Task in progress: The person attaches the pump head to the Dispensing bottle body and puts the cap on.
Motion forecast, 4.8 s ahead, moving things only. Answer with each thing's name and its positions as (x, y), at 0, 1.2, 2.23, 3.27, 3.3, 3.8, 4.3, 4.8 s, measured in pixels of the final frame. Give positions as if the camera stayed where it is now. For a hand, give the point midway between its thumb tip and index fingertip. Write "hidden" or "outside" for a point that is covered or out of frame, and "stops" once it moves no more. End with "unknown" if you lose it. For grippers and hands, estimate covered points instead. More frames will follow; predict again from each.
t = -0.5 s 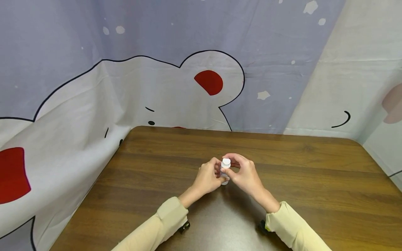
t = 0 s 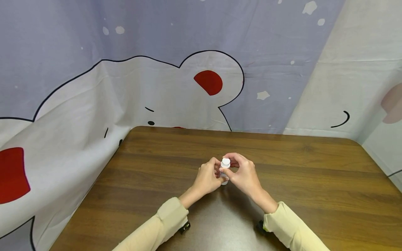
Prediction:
right hand: (221, 164) (223, 163) (239, 162) (245, 166) (244, 166) (244, 168) stops

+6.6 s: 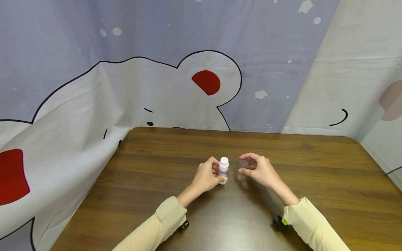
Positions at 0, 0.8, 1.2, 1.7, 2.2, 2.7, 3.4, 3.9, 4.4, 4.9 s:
clear plastic cap: (242, 167) (241, 156) (239, 151) (235, 149) (229, 150) (227, 152) (226, 158) (225, 160) stops
right hand: (239, 164) (238, 153) (236, 147) (232, 144) (226, 148) (224, 150) (222, 156) (221, 157) stops

